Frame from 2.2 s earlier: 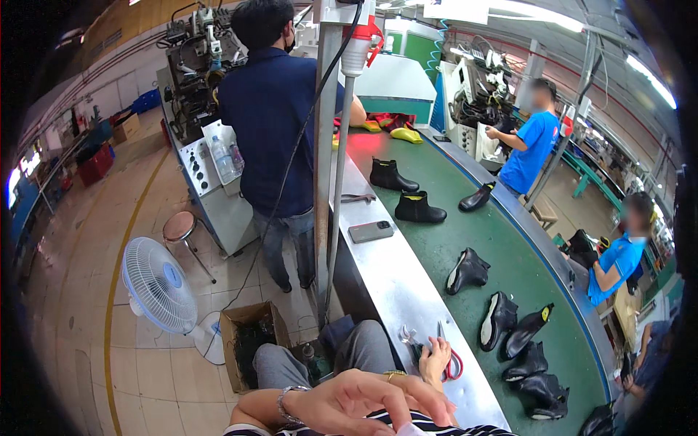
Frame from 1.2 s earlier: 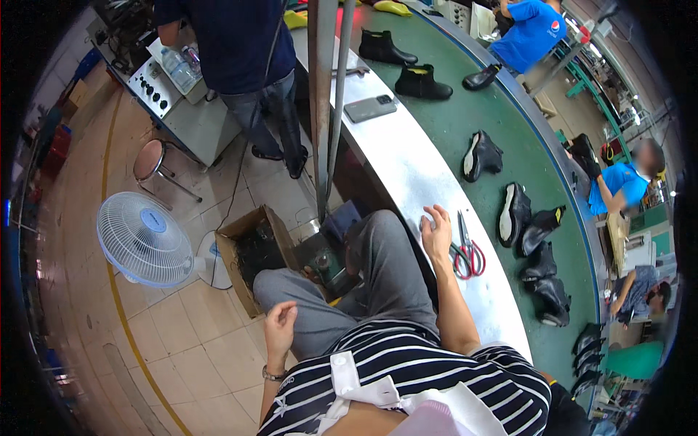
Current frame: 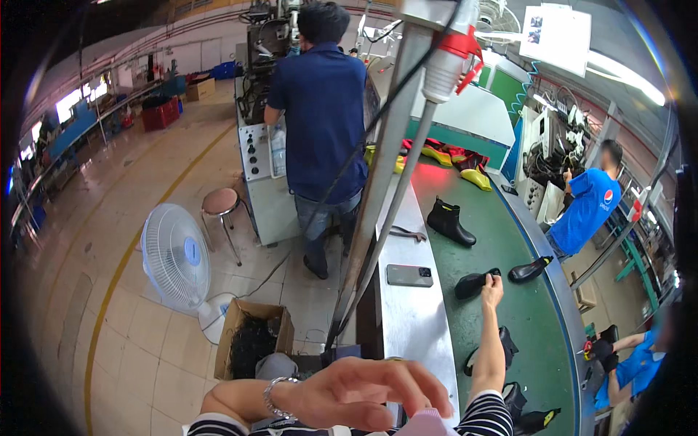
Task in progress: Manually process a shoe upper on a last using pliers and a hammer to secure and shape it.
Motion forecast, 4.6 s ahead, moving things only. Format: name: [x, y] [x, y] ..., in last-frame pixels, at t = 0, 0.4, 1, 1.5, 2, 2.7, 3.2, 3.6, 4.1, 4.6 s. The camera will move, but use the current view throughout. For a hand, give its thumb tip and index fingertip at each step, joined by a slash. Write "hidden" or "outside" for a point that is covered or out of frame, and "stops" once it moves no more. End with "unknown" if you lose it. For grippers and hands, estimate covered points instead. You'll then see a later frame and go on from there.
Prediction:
black ankle boot upper on a last: [474, 284] [464, 364] outside [313, 405] [389, 389] [439, 372] [440, 361] [434, 362] [426, 366] [440, 372]
left hand: [389, 405]/[425, 407] outside outside/[349, 380] [316, 434]/[320, 377] [375, 412]/[391, 359] [403, 405]/[427, 363] [409, 394]/[426, 365] [410, 394]/[421, 360] [404, 389]/[412, 358] [407, 399]/[431, 357]
right hand: [488, 274]/[490, 277] [514, 309]/[511, 316] [398, 367]/[392, 350] outside/[344, 403] [399, 423]/[413, 390] [430, 393]/[433, 360] [432, 388]/[437, 370] [417, 381]/[431, 367] [414, 394]/[446, 364] [427, 388]/[450, 360]

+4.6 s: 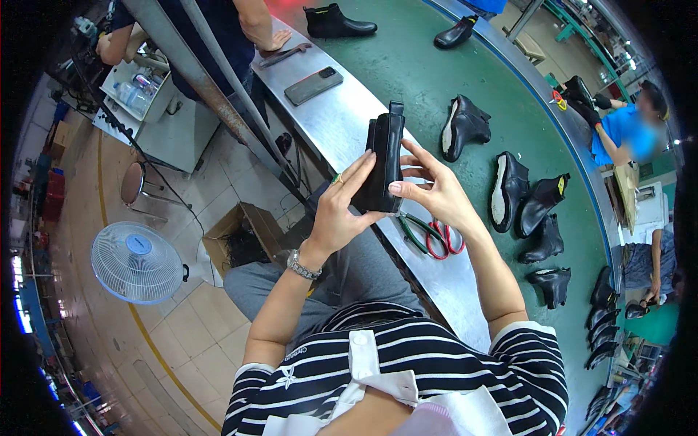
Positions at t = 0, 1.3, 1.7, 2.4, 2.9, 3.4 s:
black ankle boot upper on a last: [382, 163] [279, 293] [289, 291] [302, 299] stops
green-handled lasting pliers: [410, 227] [398, 216] [400, 219] [300, 273] [295, 265] [298, 264]
thin black band: hidden [263, 274] [275, 268] [286, 267] stops
left hand: [384, 213]/[373, 151] [258, 267]/[275, 271] [267, 266]/[282, 269] [267, 254]/[264, 234] [268, 250]/[269, 237] [266, 247]/[268, 236]
right hand: [392, 189]/[402, 143] [400, 238]/[409, 211] [405, 242]/[411, 228] [316, 276]/[318, 286] [307, 279]/[321, 285] [316, 280]/[330, 278]

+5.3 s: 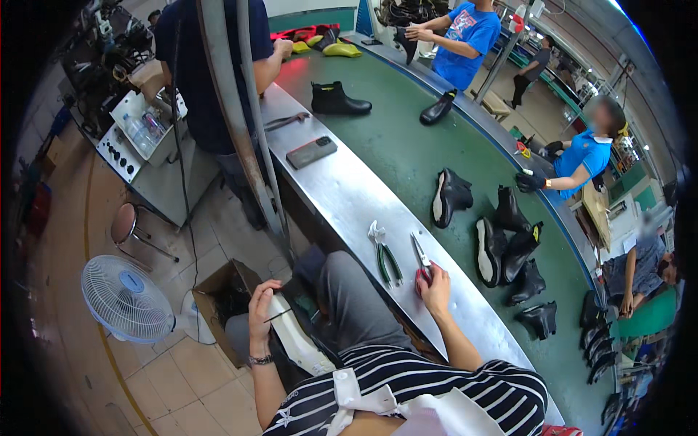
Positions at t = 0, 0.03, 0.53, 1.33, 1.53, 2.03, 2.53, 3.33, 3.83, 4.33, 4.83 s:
black ankle boot upper on a last: [300, 340] [300, 339] [304, 332] [301, 336] [298, 336] [294, 332] [294, 332] [317, 307] [307, 263] stops
green-handled lasting pliers: [383, 253] [383, 253] [383, 253] [383, 253] [383, 253] [383, 253] [383, 252] [377, 246] [371, 236] [389, 246] [352, 253]
red-handled scissors: [424, 265] [424, 267] [397, 290] [351, 321] [392, 289] [431, 285] stops
thin black band: [278, 314] [278, 314] [288, 307] [284, 315] [281, 313] [254, 331] [180, 335] hidden hidden hidden hidden
left hand: [269, 291]/[278, 288] [269, 291]/[278, 289] [275, 306]/[268, 291] [283, 334]/[256, 323] [284, 323]/[271, 308] [261, 326]/[260, 326] [184, 327]/[176, 317] [335, 297]/[332, 283] [310, 246]/[306, 239] [295, 227]/[289, 235] [317, 244]/[308, 242]
right hand: [418, 280]/[428, 266] [422, 284]/[433, 269] [404, 301]/[395, 301] [345, 332]/[357, 347] [379, 292]/[385, 308] [429, 299]/[438, 291] [380, 285]/[384, 274] [376, 256]/[387, 240] [362, 250]/[375, 233] [379, 248]/[380, 232] [347, 257]/[334, 240]

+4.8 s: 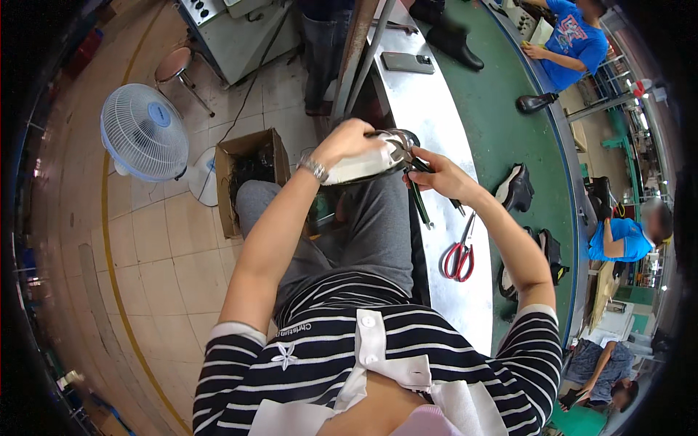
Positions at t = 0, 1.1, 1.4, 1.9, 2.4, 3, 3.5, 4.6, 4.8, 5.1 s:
black ankle boot upper on a last: [360, 161] [370, 166] [371, 166] [368, 167] [367, 168] [368, 165] [366, 162] [357, 166] [361, 168] [322, 223]
green-handled lasting pliers: [416, 174] [428, 130] [425, 141] [416, 143] [405, 160] [384, 162] [371, 159] [360, 140] [377, 133] [368, 213]
left hand: [386, 146]/[375, 141] [383, 183]/[379, 151] [382, 182]/[381, 151] [382, 182]/[378, 150] [379, 177]/[378, 159] [361, 185]/[359, 154] [359, 179]/[357, 159] [334, 191]/[331, 151] [335, 194]/[334, 158] [329, 247]/[292, 210]
right hand: [410, 174]/[403, 152] [422, 140]/[430, 108] [417, 149]/[425, 118] [410, 162]/[411, 131] [406, 170]/[401, 135] [398, 181]/[387, 138] [383, 181]/[378, 139] [368, 155]/[357, 108] [387, 148]/[374, 106] [368, 228]/[362, 194]

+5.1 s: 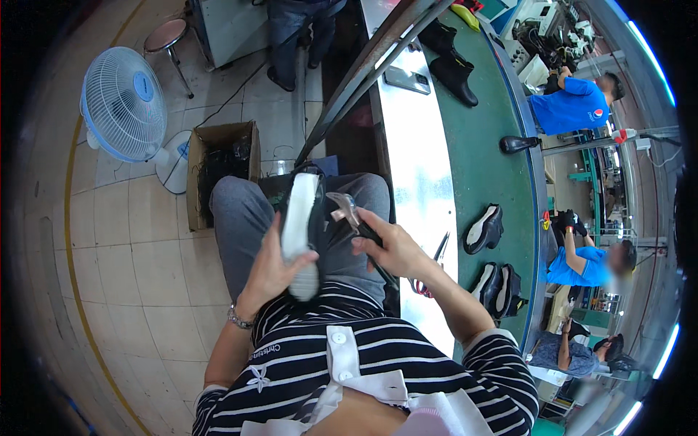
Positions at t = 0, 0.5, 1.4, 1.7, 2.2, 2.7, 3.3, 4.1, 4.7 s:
black ankle boot upper on a last: [303, 231] [309, 235] [313, 231] [313, 235] [319, 237] [313, 236] stops
green-handled lasting pliers: [363, 229] [329, 241] [332, 256] [309, 193] [328, 198] [320, 214] [326, 260] [343, 270] [310, 257]
left hand: [314, 258]/[275, 214] [287, 239]/[288, 235] [306, 218]/[301, 196] [313, 221]/[304, 194] [317, 226]/[301, 194] [316, 241]/[296, 199] [287, 234]/[318, 227] [305, 252]/[289, 220] [311, 269]/[291, 223]
right hand: [357, 243]/[353, 207] [344, 259]/[315, 222] [345, 268]/[318, 237] [327, 202]/[298, 166] [341, 209]/[308, 178] [342, 226]/[308, 199] [365, 256]/[311, 253] [360, 281]/[322, 255] [329, 265]/[295, 240]

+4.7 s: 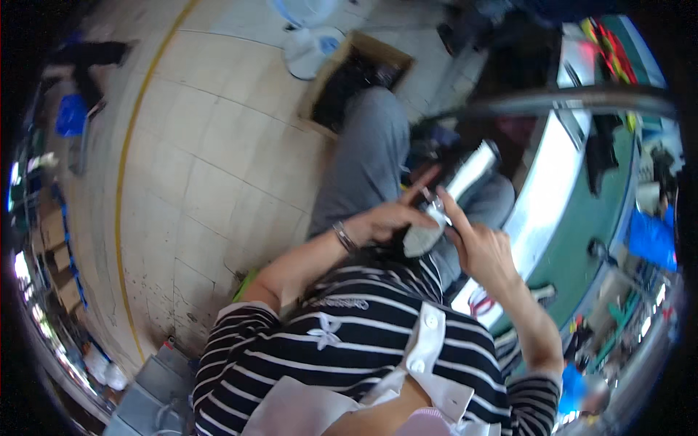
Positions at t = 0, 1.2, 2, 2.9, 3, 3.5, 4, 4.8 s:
black ankle boot upper on a last: [447, 198] [449, 205] [450, 206] [447, 200] [437, 198] [427, 199] [417, 184] [532, 243]
green-handled lasting pliers: [445, 217] [440, 252] [428, 241] [419, 249] [412, 254] [482, 178] [499, 254] [535, 314]
left hand: [432, 226]/[434, 173] [422, 209]/[431, 194] [421, 255]/[426, 187] [414, 262]/[428, 185] [407, 253]/[415, 185] [404, 257]/[412, 189] [419, 187]/[422, 164] [493, 262]/[546, 223]
right hand: [453, 235]/[445, 194] [452, 268]/[434, 233] [445, 259]/[425, 221] [432, 270]/[413, 232] [427, 271]/[412, 240] [468, 193]/[477, 153] [479, 251]/[495, 237] [532, 305]/[515, 299]

